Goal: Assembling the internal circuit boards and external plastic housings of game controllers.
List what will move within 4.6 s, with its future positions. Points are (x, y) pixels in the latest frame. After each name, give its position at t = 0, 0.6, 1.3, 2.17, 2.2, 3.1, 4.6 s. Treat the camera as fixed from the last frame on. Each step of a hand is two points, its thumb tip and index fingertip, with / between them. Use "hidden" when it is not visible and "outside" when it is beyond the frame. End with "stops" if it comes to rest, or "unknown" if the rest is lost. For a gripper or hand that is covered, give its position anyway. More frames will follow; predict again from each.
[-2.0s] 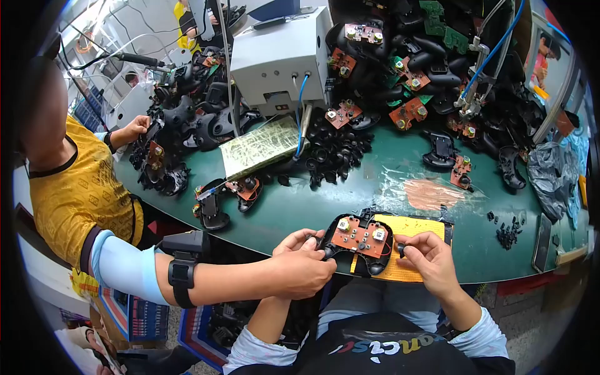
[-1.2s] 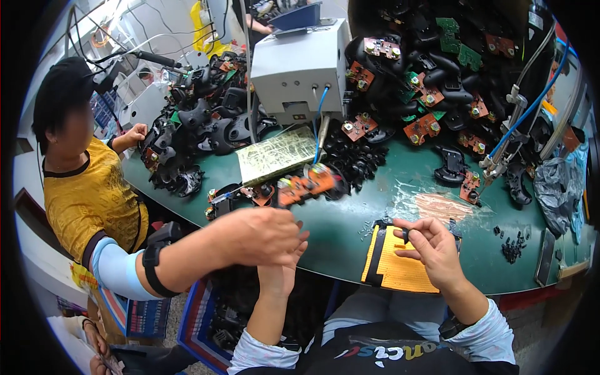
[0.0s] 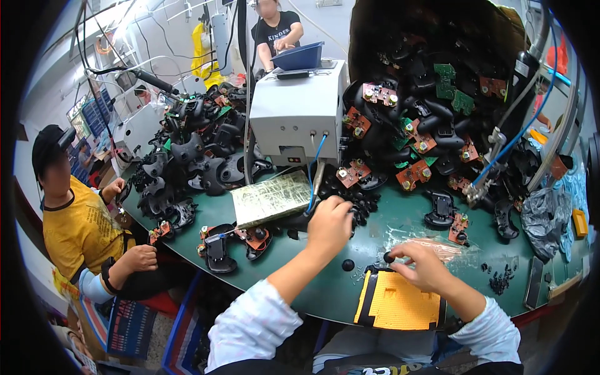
orange circuit board with joysticks: (353, 173) (353, 173) (385, 205) (402, 277) (402, 277) (385, 283) (388, 292)
black controller back shell: (374, 181) (383, 180) (396, 179) (397, 314) (397, 313) (402, 313) (403, 310)
small black plastic button piece: hidden hidden hidden hidden hidden (484, 266) (473, 272)
left hand: (352, 216)/(350, 207) (385, 186)/(378, 178) (386, 199)/(379, 189) (388, 281)/(382, 265) (389, 282)/(383, 264) (384, 294)/(380, 265) (389, 298)/(389, 275)
right hand: (394, 267)/(392, 255) (432, 287)/(432, 278) (453, 294)/(453, 285) (414, 315)/(419, 302) (414, 316)/(419, 303) (490, 260)/(490, 258) (475, 275)/(476, 272)

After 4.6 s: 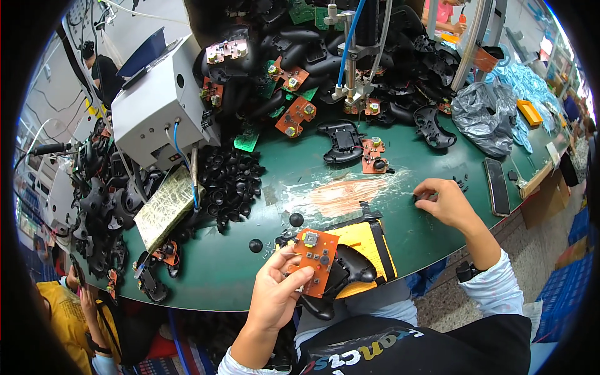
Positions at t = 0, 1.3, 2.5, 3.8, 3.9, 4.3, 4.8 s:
orange circuit board with joysticks: (310, 262) (323, 257) (328, 241) (342, 245) stops
black controller back shell: (339, 274) (331, 289) (350, 267) (359, 274) stops
small black plastic button piece: (415, 198) (347, 258) (349, 239) hidden hidden hidden hidden
left hand: (310, 270)/(303, 242) (324, 263)/(315, 240) (335, 255)/(318, 228) (342, 256)/(336, 230) (343, 255)/(337, 229) (345, 253)/(325, 222) (338, 260)/(302, 225)
right hand: (419, 202)/(419, 197) (354, 258)/(351, 254) (357, 244)/(362, 238) (356, 238)/(350, 218) (356, 236)/(350, 218) (363, 227)/(359, 211) (364, 220)/(358, 206)

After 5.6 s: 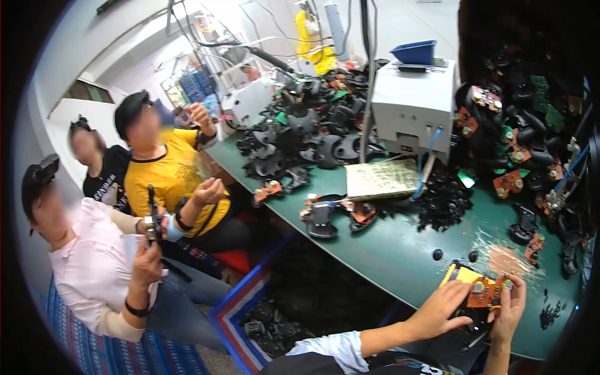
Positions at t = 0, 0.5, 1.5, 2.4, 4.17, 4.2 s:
orange circuit board with joysticks: (488, 292) (487, 292) (493, 296) (495, 287) (478, 301) (478, 301)
black controller back shell: (478, 319) (478, 322) (483, 325) (476, 314) (477, 300) (477, 300)
left hand: (465, 321)/(468, 283) (466, 315)/(467, 286) (469, 315)/(470, 289) (460, 332)/(462, 315) (449, 319)/(462, 307) (448, 319)/(463, 306)
right hand: (507, 287)/(509, 276) (507, 286)/(508, 274) (513, 289)/(515, 278) (513, 287)/(518, 275) (488, 307)/(499, 292) (488, 308)/(499, 292)

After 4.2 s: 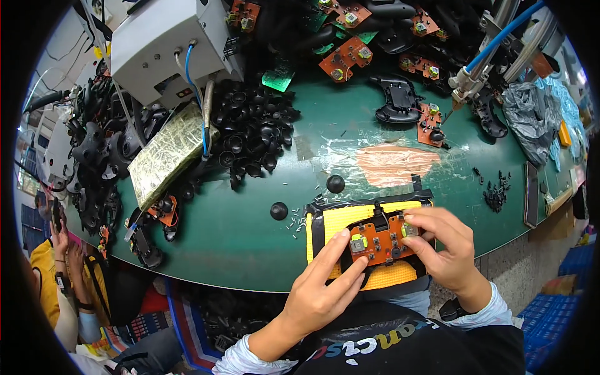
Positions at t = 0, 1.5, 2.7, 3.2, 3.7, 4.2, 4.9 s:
black thumbstick cap: (335, 184) (335, 184) (335, 184) (335, 184) (335, 184) (335, 184) (412, 227)
black thumbstick cap: (278, 211) (278, 211) (278, 211) (278, 211) (278, 211) (278, 211) (343, 240)
left hand: (355, 276)/(363, 259) (358, 276)/(371, 260) (347, 277)/(348, 252) (276, 262)/(263, 241) (274, 259)/(266, 244) (278, 213)/(270, 196) (338, 252)/(339, 236)
right hand: (404, 243)/(409, 219) (432, 225)/(433, 206) (465, 221)/(471, 204) (532, 136)/(532, 126) (469, 179)/(470, 171) (354, 187)/(348, 176) (422, 237)/(423, 226)

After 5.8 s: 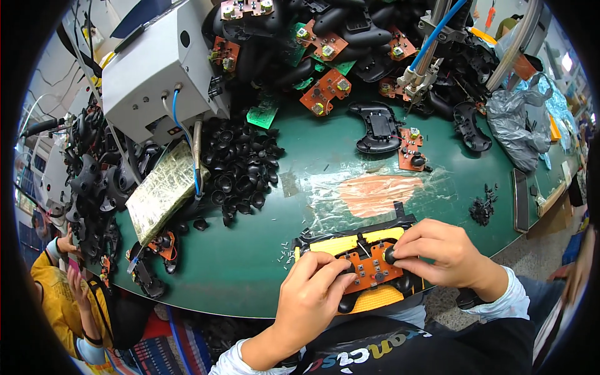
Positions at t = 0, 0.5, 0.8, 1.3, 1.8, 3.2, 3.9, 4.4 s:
black thumbstick cap: (391, 255) (392, 254) (391, 255) (388, 254) (388, 255) (387, 259) (386, 254) (378, 250)
left hand: (348, 279)/(347, 264) (353, 280)/(354, 263) (350, 283)/(350, 260) (352, 278)/(353, 264) (343, 300)/(343, 286) (348, 283)/(343, 265) (353, 291)/(349, 249) (346, 298)/(327, 244)
right hand: (400, 264)/(401, 255) (400, 269)/(396, 263) (403, 264)/(398, 256) (400, 263)/(401, 256) (386, 282)/(384, 240) (392, 271)/(394, 257) (376, 288)/(377, 241) (478, 101)/(479, 91)

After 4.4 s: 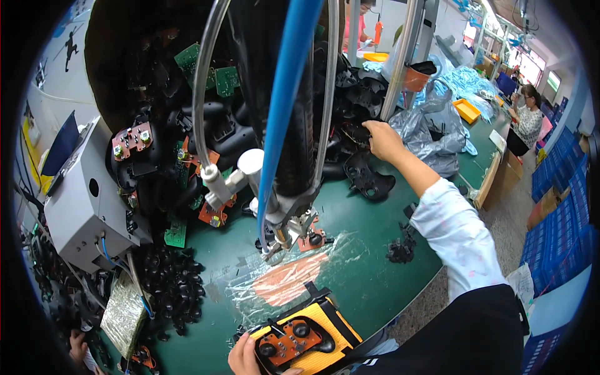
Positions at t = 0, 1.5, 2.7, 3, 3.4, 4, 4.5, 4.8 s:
black controller back shell: (291, 343) (291, 343) (291, 343) (294, 349) (296, 349) (308, 374) (284, 364) (291, 365)
black controller front cover: hidden (401, 238) (295, 330) (290, 342) (291, 340) (303, 367) (283, 352) (294, 372)
left hand: (297, 367)/(255, 336) outside/(361, 341) (254, 368)/(240, 352) (283, 363)/(250, 344) (293, 362)/(255, 335) outside/(292, 365) outside/(248, 354) outside/(277, 364)
right hand: (368, 141)/(367, 129) (436, 231)/(431, 215) (325, 337)/(302, 314) (320, 349)/(295, 330) (318, 351)/(293, 331) (321, 373)/(306, 357) outside/(302, 309) (325, 360)/(291, 352)

